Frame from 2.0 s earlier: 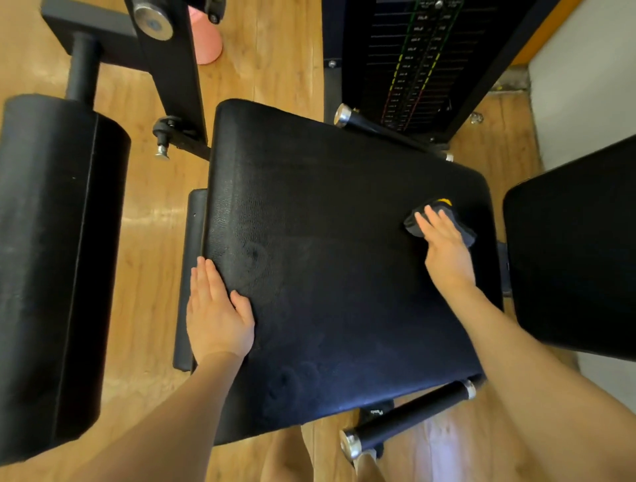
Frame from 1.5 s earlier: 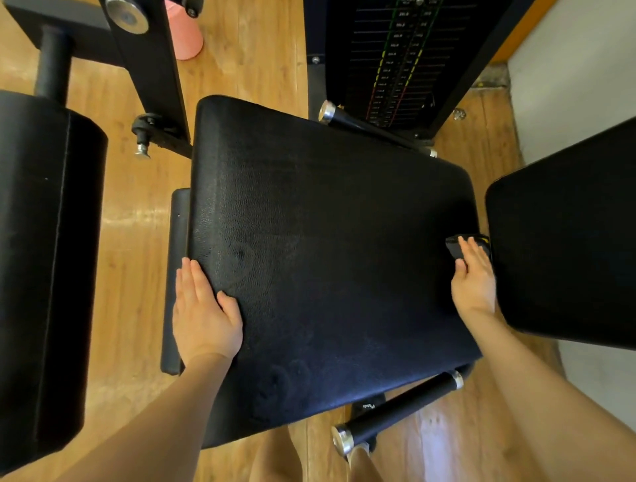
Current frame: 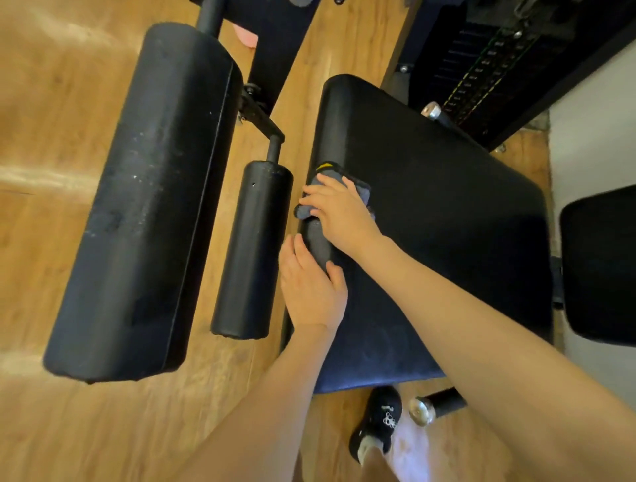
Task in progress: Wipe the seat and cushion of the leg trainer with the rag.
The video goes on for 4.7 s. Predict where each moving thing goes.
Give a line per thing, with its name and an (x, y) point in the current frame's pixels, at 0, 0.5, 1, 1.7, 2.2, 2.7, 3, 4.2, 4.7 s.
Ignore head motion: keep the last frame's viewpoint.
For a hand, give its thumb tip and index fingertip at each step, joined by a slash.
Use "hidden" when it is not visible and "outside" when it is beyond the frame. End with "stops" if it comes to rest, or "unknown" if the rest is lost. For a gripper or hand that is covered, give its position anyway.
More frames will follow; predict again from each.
dark gray rag with yellow patch: (334, 193) (352, 225) (471, 255) (541, 286) (487, 286) (393, 249) (333, 211) (440, 289) (543, 318)
left hand: (326, 262)/(293, 233) (339, 287)/(323, 252) (342, 288)/(320, 253) (339, 289)/(320, 253) (340, 290)/(319, 255) (344, 290)/(323, 257) (332, 307)/(291, 270) (349, 324)/(315, 286) (348, 325)/(311, 288)
right hand: (316, 210)/(298, 196) (338, 242)/(320, 222) (463, 270)/(450, 249) (536, 299)/(535, 281) (472, 285)/(476, 265) (375, 253)/(372, 225) (315, 225)/(299, 209) (437, 307)/(416, 287) (537, 333)/(529, 308)

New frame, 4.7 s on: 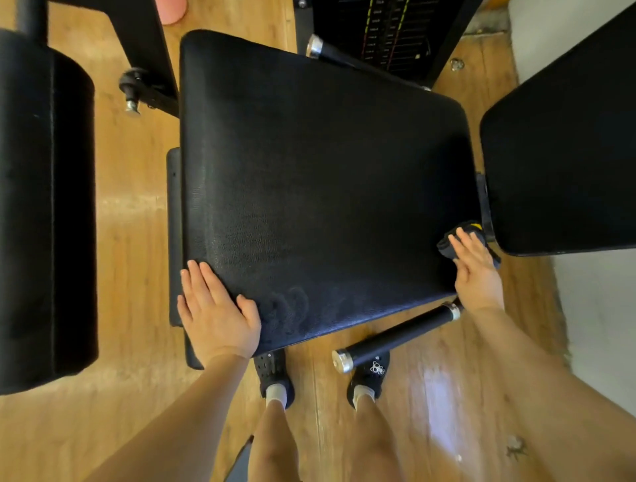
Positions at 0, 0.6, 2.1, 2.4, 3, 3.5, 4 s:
dark gray rag with yellow patch: (467, 244) (413, 275) (194, 302) (233, 318) (433, 262) (458, 268) (264, 309)
left hand: (238, 297)/(201, 268) (239, 297)/(203, 267) (212, 362)/(153, 322) (190, 350)/(158, 314) (227, 326)/(206, 291) stops
right hand: (462, 261)/(453, 237) (397, 277)/(406, 256) (174, 326)/(176, 320) (223, 339)/(205, 321) (430, 276)/(427, 251) (452, 273)/(458, 253) (243, 321)/(241, 288)

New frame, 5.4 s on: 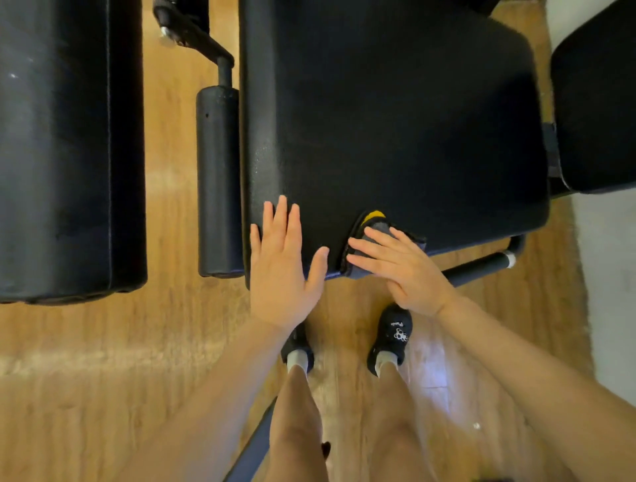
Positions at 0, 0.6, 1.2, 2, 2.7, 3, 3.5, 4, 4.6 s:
dark gray rag with yellow patch: (378, 242) (537, 209) (493, 248) (478, 268) (455, 226) (471, 205) (415, 221) (295, 207) (295, 171)
left hand: (323, 243)/(293, 202) (411, 230)/(400, 183) (402, 234)/(383, 195) (398, 235)/(380, 199) (400, 237)/(381, 200) (401, 237)/(383, 201) (342, 252)/(323, 200) (286, 275)/(231, 215) (282, 270)/(229, 213)
right hand: (383, 267)/(347, 251) (542, 231)/(532, 201) (481, 266)/(487, 230) (469, 300)/(462, 259) (444, 253)/(430, 211) (461, 214)/(464, 187) (400, 229)/(407, 200) (299, 248)/(268, 221) (316, 203)/(270, 190)

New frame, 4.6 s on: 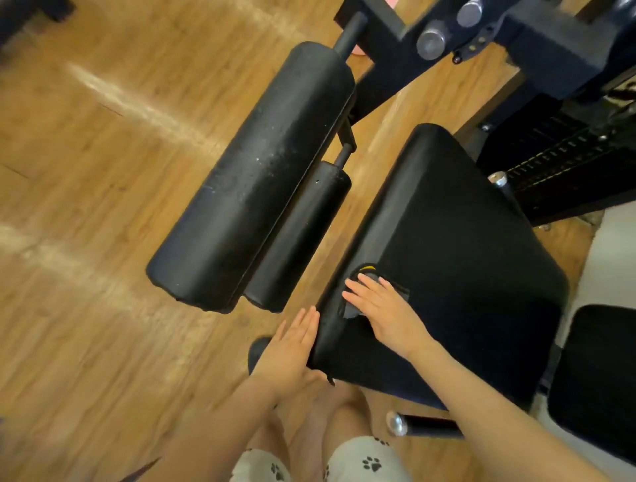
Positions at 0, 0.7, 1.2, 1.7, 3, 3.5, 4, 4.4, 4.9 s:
dark gray rag with yellow patch: (372, 291) (377, 261) (313, 214) (206, 231) (282, 95) (266, 140) (214, 226) (289, 88) (224, 155)
left hand: (331, 364)/(317, 300) (309, 310)/(288, 263) (222, 276)/(176, 224) (205, 283)/(144, 240) (202, 282)/(147, 234) (204, 281)/(148, 235) (203, 280)/(144, 239) (200, 274)/(142, 237) (209, 275)/(137, 243)
right hand: (372, 321)/(348, 294) (373, 288)/(345, 263) (307, 229)/(281, 197) (205, 252)/(168, 223) (267, 106)/(260, 90) (270, 165)/(244, 139) (208, 272)/(186, 249) (272, 98)/(268, 85) (205, 173)/(200, 168)

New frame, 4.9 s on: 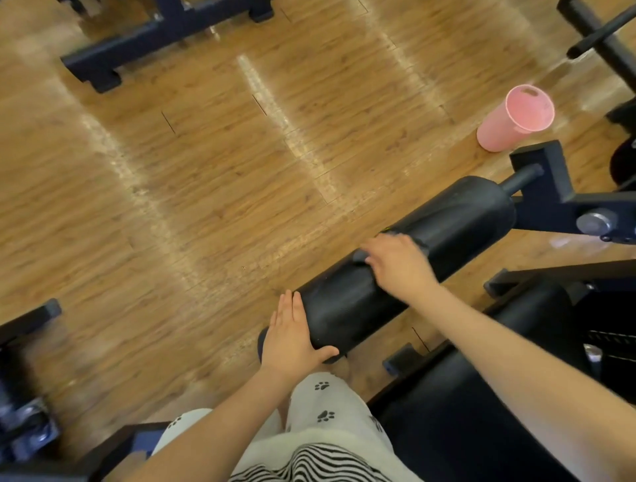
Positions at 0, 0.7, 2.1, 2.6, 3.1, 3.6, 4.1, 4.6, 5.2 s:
dark gray rag with yellow patch: (390, 248) (442, 221) (498, 206) (500, 206) (438, 237) (344, 299) (353, 309) (362, 307) (400, 275)
left hand: (340, 341)/(295, 283) (332, 334)/(305, 293) (378, 301)/(362, 241) (381, 323)/(366, 254) (368, 313)/(350, 252) (334, 353)/(298, 281) (333, 352)/(291, 282) (332, 348)/(295, 283) (347, 356)/(325, 285)
right hand: (369, 256)/(363, 245) (432, 233)/(424, 214) (487, 205)/(492, 189) (487, 207)/(487, 189) (426, 250)/(418, 231) (331, 326)/(318, 302) (345, 347)/(324, 315) (356, 339)/(333, 314) (381, 286)/(374, 257)

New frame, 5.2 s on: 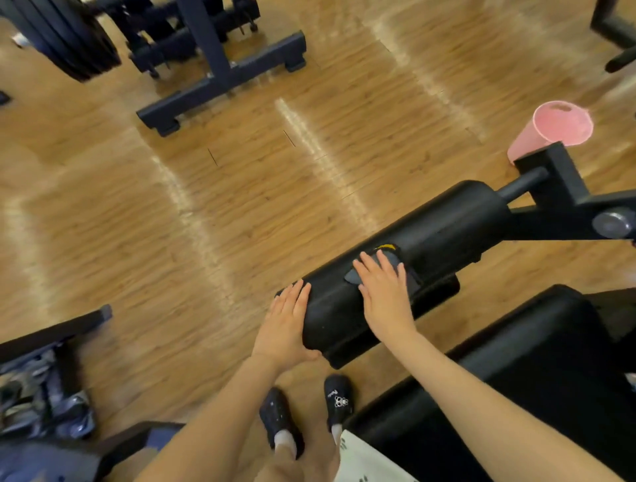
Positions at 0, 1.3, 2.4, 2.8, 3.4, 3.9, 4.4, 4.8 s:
dark gray rag with yellow patch: (382, 269) (446, 217) (357, 248) (354, 253) (309, 284) (304, 284) (318, 288) (328, 307)
left hand: (327, 348)/(308, 277) (322, 348)/(300, 288) (306, 337)/(293, 286) (319, 352)/(281, 290) (310, 343)/(281, 284) (311, 343)/(276, 288) (317, 352)/(281, 289) (311, 348)/(282, 284)
right hand: (362, 280)/(356, 253) (433, 224)/(431, 207) (343, 250)/(337, 247) (335, 260)/(332, 250) (296, 294)/(283, 274) (291, 290)/(274, 278) (319, 307)/(297, 290) (336, 350)/(305, 318)

